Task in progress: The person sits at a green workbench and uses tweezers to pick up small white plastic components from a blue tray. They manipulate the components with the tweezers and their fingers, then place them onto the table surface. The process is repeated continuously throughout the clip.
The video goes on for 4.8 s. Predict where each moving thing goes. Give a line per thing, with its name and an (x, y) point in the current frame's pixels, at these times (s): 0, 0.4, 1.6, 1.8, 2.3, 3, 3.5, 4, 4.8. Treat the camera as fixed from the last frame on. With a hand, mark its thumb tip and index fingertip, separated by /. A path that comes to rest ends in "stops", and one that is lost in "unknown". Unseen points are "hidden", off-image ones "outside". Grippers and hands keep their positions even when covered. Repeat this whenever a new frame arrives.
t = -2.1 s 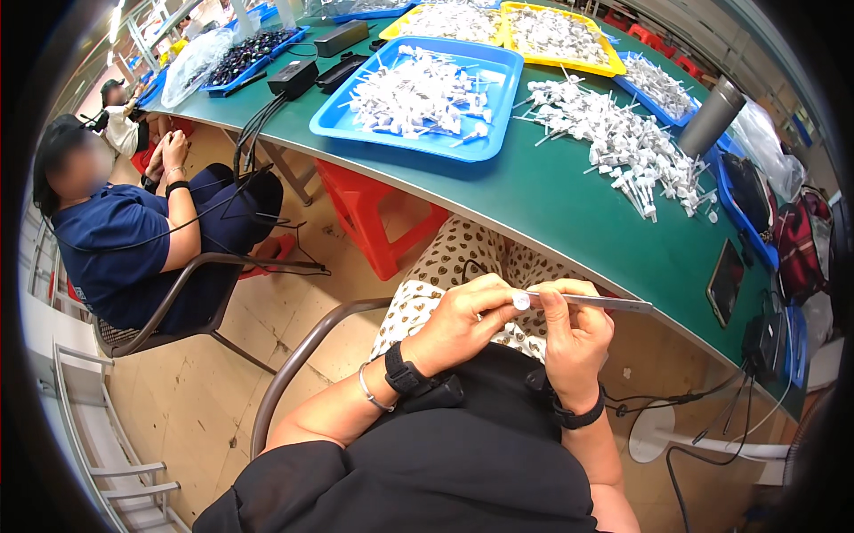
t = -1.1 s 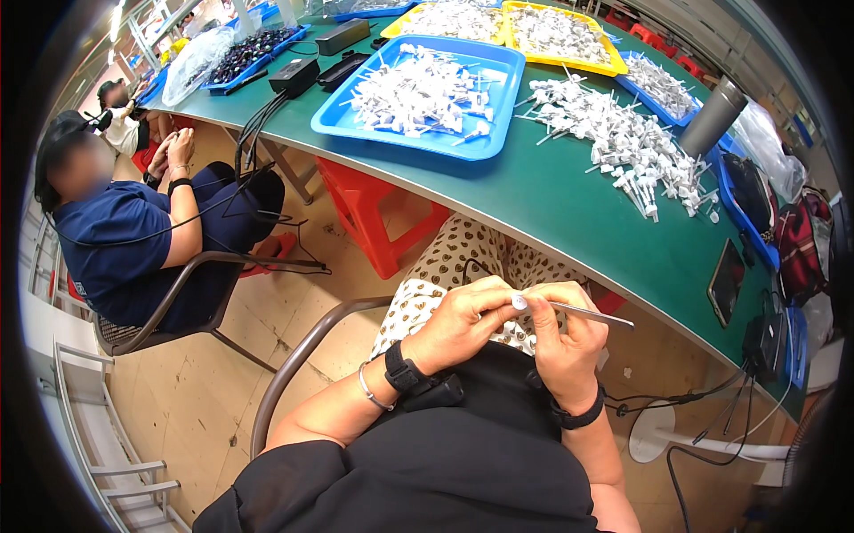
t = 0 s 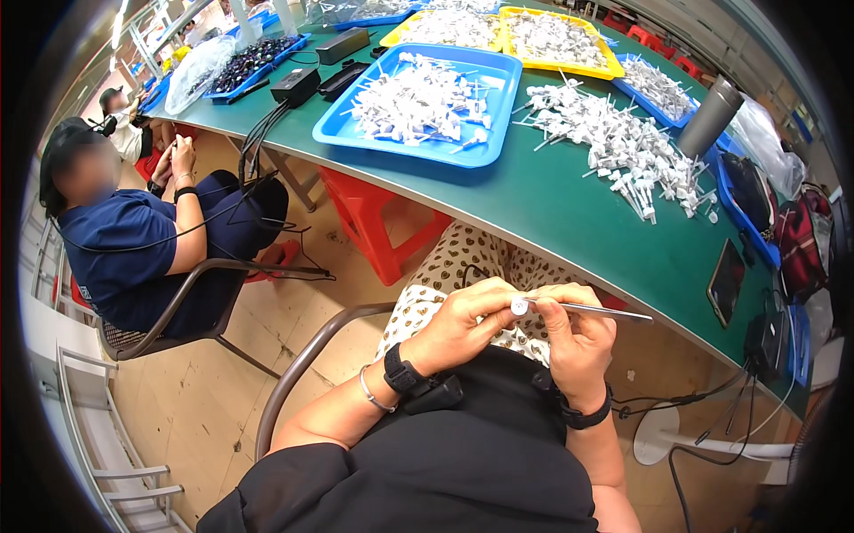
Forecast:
metal tweezers: (588, 309) (581, 315) (638, 227) (633, 226) (665, 240) (680, 259) (668, 282) (631, 302) (613, 293)
white plastic stemmed component: hidden hidden hidden hidden hidden (592, 166) (575, 199) (547, 279) (542, 291)
left hand: (518, 313)/(531, 298) (517, 312)/(529, 298) (510, 197)/(514, 179) (547, 232)/(565, 210) (588, 178)/(603, 164) (590, 177)/(579, 163) (574, 210)/(574, 206) (546, 283)/(549, 275) (541, 297)/(547, 283)
right hand: (539, 301)/(541, 295) (531, 302)/(535, 298) (619, 222)/(616, 232) (609, 225)/(604, 236) (636, 235)/(629, 233) (666, 251)/(652, 251) (652, 269)/(638, 262) (597, 294)/(601, 278) (571, 280)/(571, 277)

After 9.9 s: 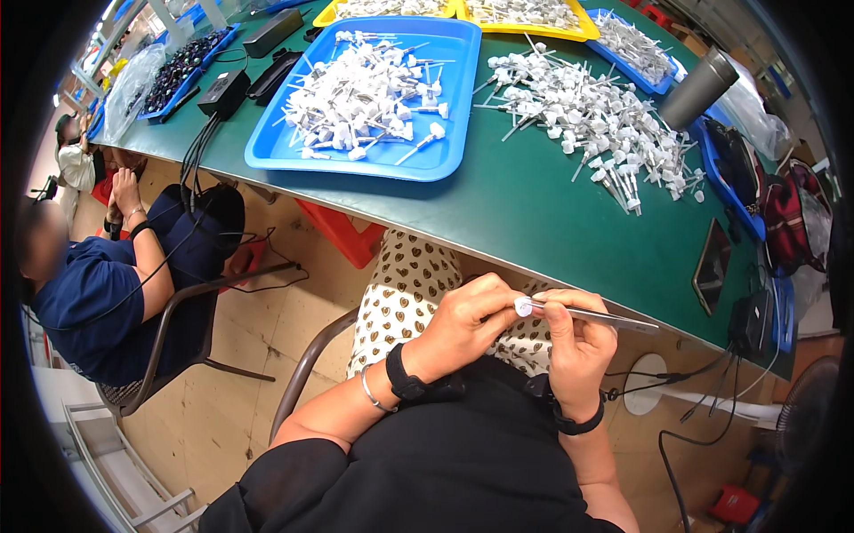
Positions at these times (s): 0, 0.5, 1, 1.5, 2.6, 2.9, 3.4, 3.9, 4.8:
metal tweezers: (595, 316) (590, 311) (588, 311) (589, 310) (632, 316) (649, 315) (668, 316) (667, 319) (600, 319)
white plastic stemmed component: (523, 306) (520, 307) (518, 306) (518, 306) (502, 261) hidden hidden hidden hidden
white plastic stemmed component: hidden hidden hidden hidden hidden hidden hidden (598, 167) (512, 308)
left hand: (520, 312)/(526, 299) (515, 310)/(524, 298) (516, 313)/(523, 299) (517, 313)/(525, 299) (501, 272)/(516, 257) (376, 73)/(371, 35) (590, 186)/(601, 179) (603, 166)/(596, 161) (521, 319)/(522, 305)
right hand: (549, 303)/(548, 299) (544, 299)/(544, 298) (542, 297)/(542, 296) (543, 296)/(542, 297) (597, 307)/(598, 293) (625, 304)/(621, 291) (651, 304)/(646, 293) (642, 307)/(639, 296) (589, 316)/(572, 307)

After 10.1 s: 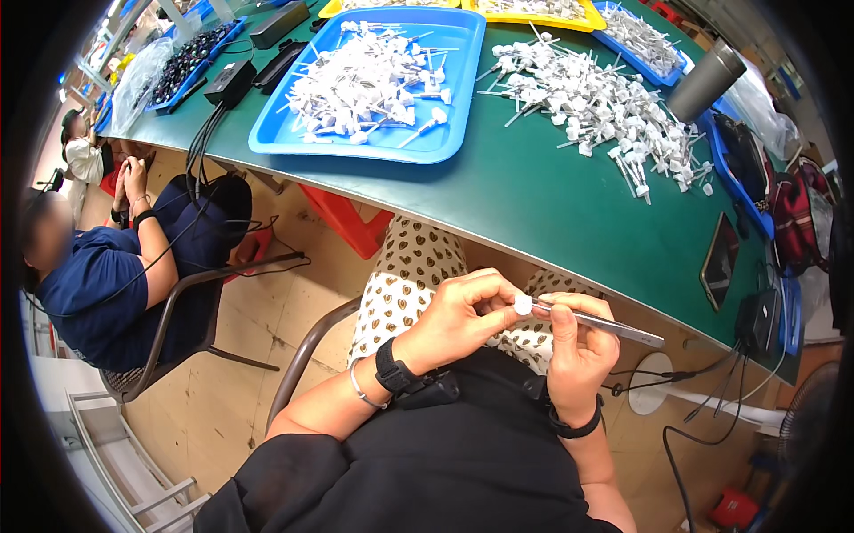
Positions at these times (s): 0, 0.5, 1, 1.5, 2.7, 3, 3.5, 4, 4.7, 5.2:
metal tweezers: (598, 322) (590, 318) (588, 317) (577, 320) (532, 285) (533, 294) (532, 303) (567, 303) (669, 307) (661, 307)
white plastic stemmed component: (522, 305) (518, 307) (517, 308) (511, 309) (504, 278) (509, 285) (512, 301) (499, 283) hidden hidden
left hand: (521, 313)/(521, 305) (520, 313)/(518, 307) (519, 315)/(516, 308) (511, 314)/(510, 310) (493, 286)/(508, 263) (498, 291)/(514, 275) (507, 315)/(512, 259) (498, 299)/(496, 246) (520, 103)/(522, 91) (527, 94)/(522, 91)
right hand: (552, 305)/(552, 301) (541, 302)/(542, 299) (537, 301)/(538, 302) (528, 307)/(530, 301) (508, 302)/(494, 308) (509, 305)/(500, 315) (498, 309)/(493, 291) (547, 302)/(529, 288) (662, 310)/(652, 281) (646, 306)/(635, 281)

